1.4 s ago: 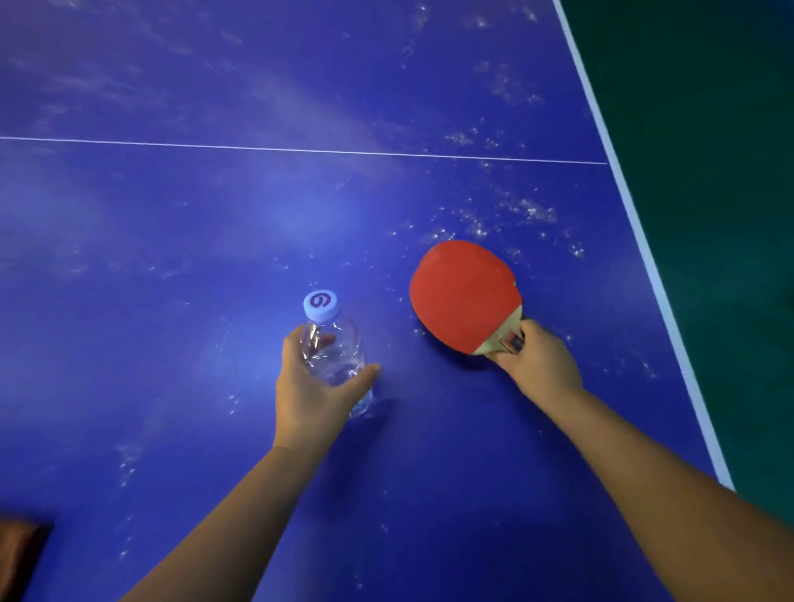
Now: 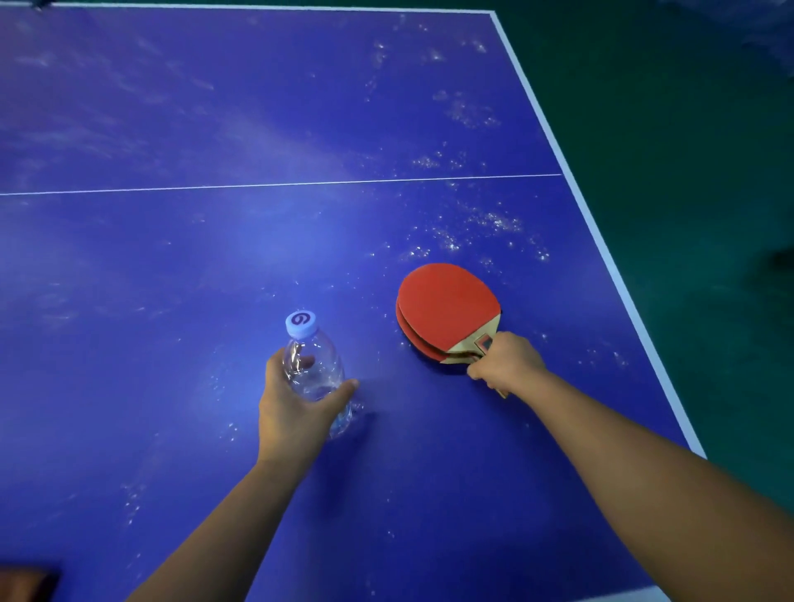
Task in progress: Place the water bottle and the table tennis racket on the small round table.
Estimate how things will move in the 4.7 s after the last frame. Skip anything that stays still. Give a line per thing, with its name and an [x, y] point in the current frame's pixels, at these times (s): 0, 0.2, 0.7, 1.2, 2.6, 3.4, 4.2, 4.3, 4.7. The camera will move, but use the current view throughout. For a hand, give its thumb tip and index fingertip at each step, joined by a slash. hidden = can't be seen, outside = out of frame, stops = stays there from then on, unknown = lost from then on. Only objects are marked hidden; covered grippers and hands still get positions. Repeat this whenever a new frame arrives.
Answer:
clear plastic water bottle: [315, 370] [301, 406] [449, 581] outside outside outside outside outside outside
red table tennis racket: [452, 310] [455, 360] outside outside outside outside outside outside outside
red table tennis racket: [432, 345] [422, 408] outside outside outside outside outside outside outside
left hand: [355, 384]/[308, 352] [342, 426]/[294, 383] outside/[453, 560] outside outside outside outside outside outside
right hand: [476, 374]/[487, 366] [472, 439]/[484, 428] outside outside outside outside outside outside outside

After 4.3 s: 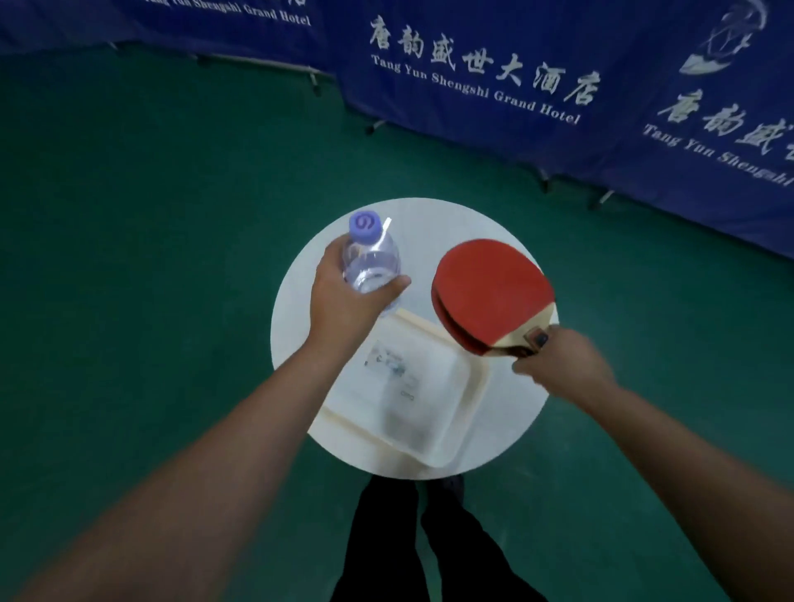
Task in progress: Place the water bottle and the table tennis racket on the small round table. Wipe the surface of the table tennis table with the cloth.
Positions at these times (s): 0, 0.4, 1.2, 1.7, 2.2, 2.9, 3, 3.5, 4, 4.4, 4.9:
clear plastic water bottle: [371, 261] [388, 223] [391, 226] [392, 232] [392, 232] hidden hidden hidden hidden hidden hidden
red table tennis racket: [496, 295] [469, 250] [459, 246] [462, 249] [462, 249] hidden hidden hidden hidden hidden hidden
red table tennis racket: [465, 335] [445, 278] [440, 274] [453, 280] [453, 280] hidden hidden hidden hidden hidden hidden
left hand: [407, 283]/[365, 242] [407, 233]/[384, 207] [414, 238]/[383, 211] [405, 258]/[363, 239] [355, 481]/[308, 474] unknown
right hand: [520, 369]/[537, 359] [485, 302]/[496, 296] [475, 293]/[492, 283] [489, 295]/[504, 262] [404, 434]/[388, 380] outside outside unknown

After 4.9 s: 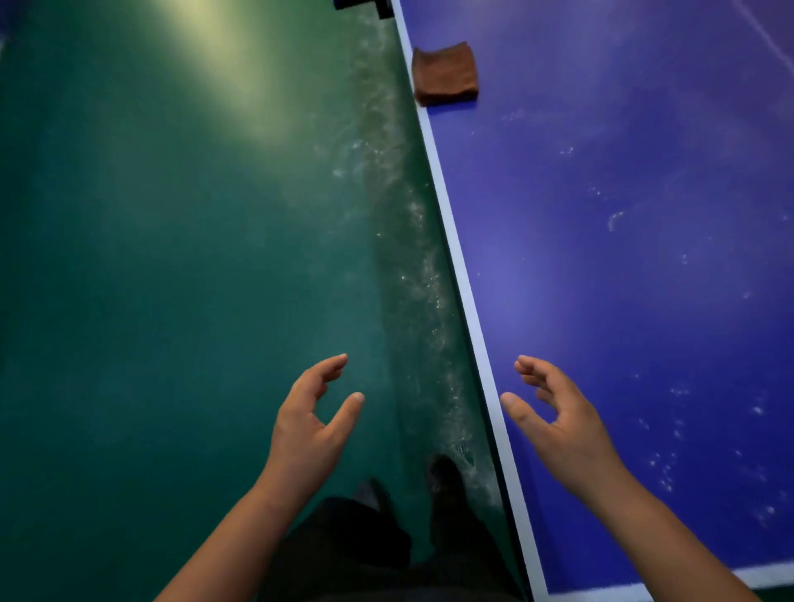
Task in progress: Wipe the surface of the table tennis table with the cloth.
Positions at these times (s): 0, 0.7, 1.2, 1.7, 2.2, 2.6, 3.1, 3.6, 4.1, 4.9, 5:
folded brown cloth: [444, 76] [444, 76] [444, 76] [509, 69] [527, 44] [506, 19] outside [480, 1] [421, 10] [555, 44] [534, 41]
left hand: [359, 397]/[349, 361] [325, 90]/[332, 74] [392, 21]/[399, 24] [411, 25]/[415, 17] outside [395, 0]/[401, 4] outside outside outside [438, 5]/outside [438, 8]/outside
right hand: [508, 397]/[517, 359] [399, 117]/[418, 99] [417, 38]/[433, 49] [489, 26]/[519, 31] [507, 4]/[533, 1] outside outside outside outside [530, 9]/[557, 6] [508, 10]/[532, 5]

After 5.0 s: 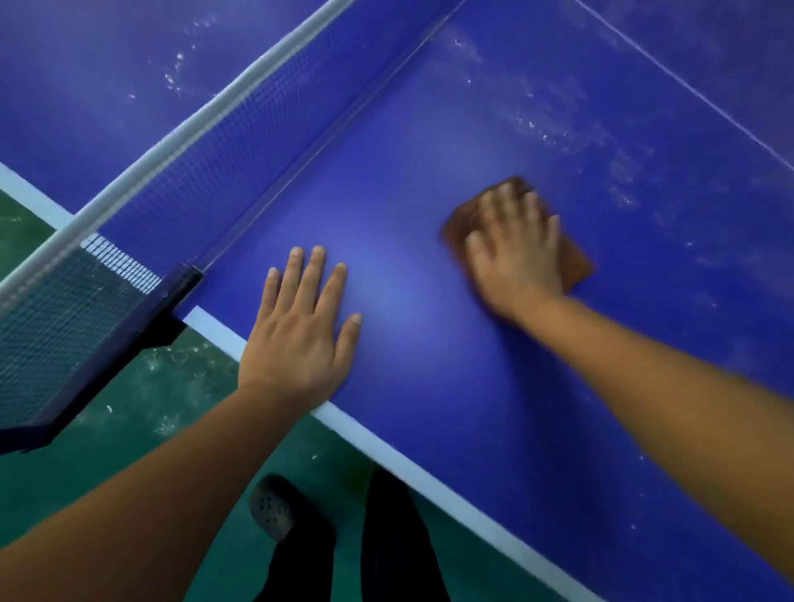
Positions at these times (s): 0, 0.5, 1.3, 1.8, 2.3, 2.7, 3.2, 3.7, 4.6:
folded brown cloth: [515, 248] [439, 231] [475, 178] [549, 146] [564, 113] [456, 80] [525, 41] [610, 77] [566, 71]
left hand: [353, 314]/[332, 265] [368, 267]/[335, 224] [366, 265]/[332, 221] [399, 191]/[365, 149] [394, 192]/[372, 155] [391, 192]/[371, 157] [389, 198]/[371, 161] [390, 199]/[371, 160] [454, 116]/[448, 96]
right hand: [470, 238]/[485, 199] [407, 257]/[386, 215] [446, 191]/[434, 157] [520, 136]/[523, 105] [531, 98]/[537, 77] [419, 71]/[421, 43] [492, 22]/outside [586, 44]/[607, 31] [537, 46]/[550, 21]

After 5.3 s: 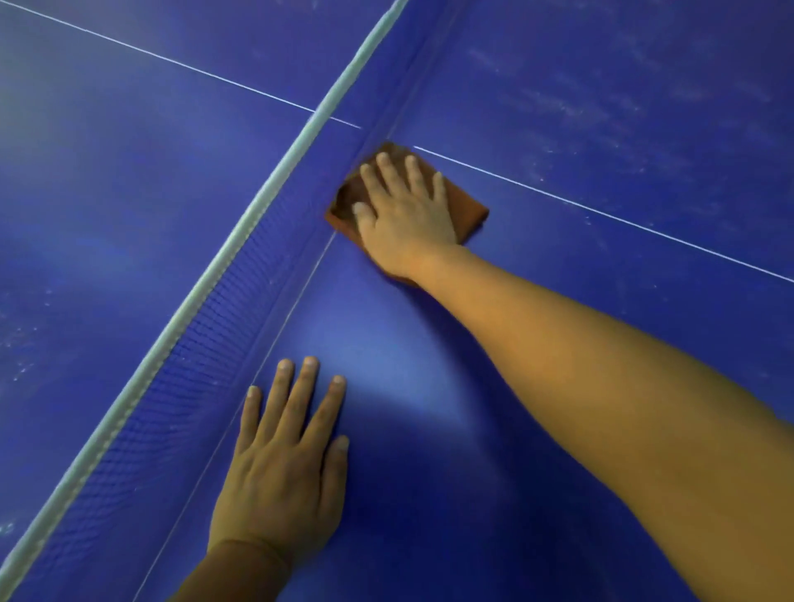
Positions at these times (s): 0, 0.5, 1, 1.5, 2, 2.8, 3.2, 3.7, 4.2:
folded brown cloth: [406, 211] [490, 258] [557, 290] [631, 367] [633, 383] [665, 480] [701, 461] outside outside
left hand: [342, 431]/[335, 380] [340, 436]/[333, 380] [339, 436]/[330, 380] [341, 435]/[331, 379] [342, 435]/[335, 376] [352, 533]/[338, 450] outside outside outside
right hand: [362, 207]/[371, 169] [450, 254]/[460, 210] [518, 287]/[523, 244] [589, 384]/[576, 328] [592, 404]/[574, 346] [607, 472]/[617, 408] [651, 450]/[664, 390] [684, 596]/[686, 509] outside

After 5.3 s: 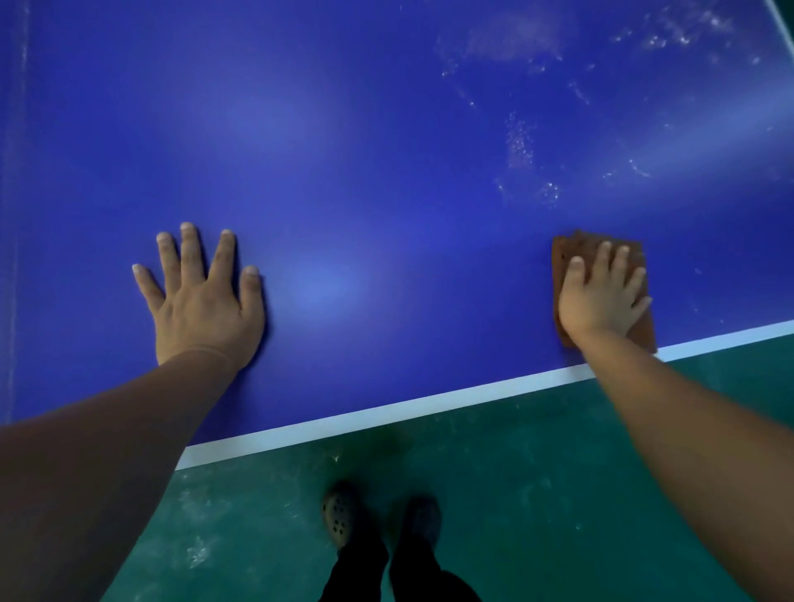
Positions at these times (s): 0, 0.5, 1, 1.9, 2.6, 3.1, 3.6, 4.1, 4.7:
folded brown cloth: [603, 293] [562, 322] [476, 297] [564, 150] [497, 187] [438, 163] [461, 62] [543, 31] outside
left hand: [245, 269]/[220, 235] [250, 270]/[231, 236] [250, 270]/[234, 236] [323, 238]/[292, 214] [354, 233]/[323, 209] [349, 233]/[323, 206] [317, 181]/[282, 156] [312, 92]/[275, 76] [310, 99]/[274, 86]
right hand: [580, 258]/[610, 243] [534, 290]/[562, 270] [435, 290]/[450, 251] [536, 127]/[553, 107] [473, 208]/[452, 175] [429, 187]/[393, 164] [434, 73]/[418, 47] [514, 12]/outside outside

